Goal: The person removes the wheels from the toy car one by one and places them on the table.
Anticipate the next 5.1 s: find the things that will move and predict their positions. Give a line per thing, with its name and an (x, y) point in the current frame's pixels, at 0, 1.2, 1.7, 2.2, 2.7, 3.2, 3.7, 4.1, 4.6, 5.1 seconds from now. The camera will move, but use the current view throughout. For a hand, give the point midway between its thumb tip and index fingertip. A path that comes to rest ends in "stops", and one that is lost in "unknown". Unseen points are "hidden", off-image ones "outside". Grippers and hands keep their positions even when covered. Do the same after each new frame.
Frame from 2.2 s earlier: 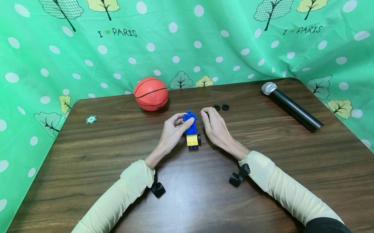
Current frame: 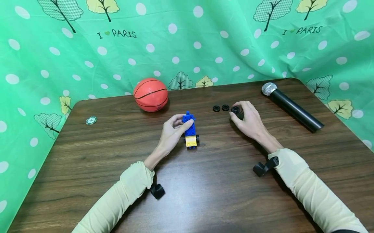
blue and yellow toy block car: (190, 131) (190, 131) (189, 131) (189, 131) (189, 131) (190, 130) (190, 127) (191, 124) (189, 122) (188, 121)
right hand: (239, 110) (239, 107) (239, 106) (240, 105) (233, 112) (205, 129) (203, 130) (205, 127) (203, 125) (200, 127)

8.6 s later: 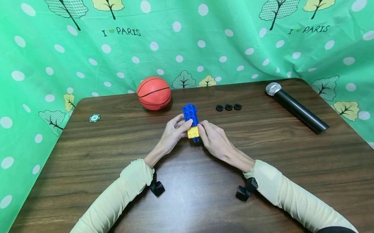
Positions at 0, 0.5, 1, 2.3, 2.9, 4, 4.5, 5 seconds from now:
small black toy wheel: hidden hidden hidden hidden (212, 124) (224, 119) (236, 114) (246, 109)
left hand: (198, 118) (198, 118) (197, 116) (200, 117) (200, 116) (192, 117) stops
right hand: (204, 128) (205, 129) (204, 125) (208, 128) (211, 123) (229, 119) (241, 113) (251, 108)

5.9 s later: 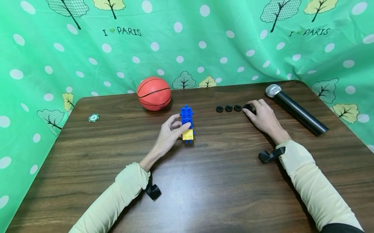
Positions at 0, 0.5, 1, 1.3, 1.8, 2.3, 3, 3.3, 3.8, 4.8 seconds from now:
blue and yellow toy block car: (187, 124) (188, 125) (188, 126) (192, 128) (193, 135) (192, 132) (190, 133) (190, 133) (186, 126) (185, 123)
left hand: (191, 119) (191, 120) (193, 120) (197, 124) (199, 131) (188, 128) (183, 135) (183, 135) (180, 127) (179, 123)
right hand: (253, 107) (253, 106) (253, 104) (231, 118) (211, 133) (212, 133) (210, 133) (209, 133) (204, 126) (202, 122)

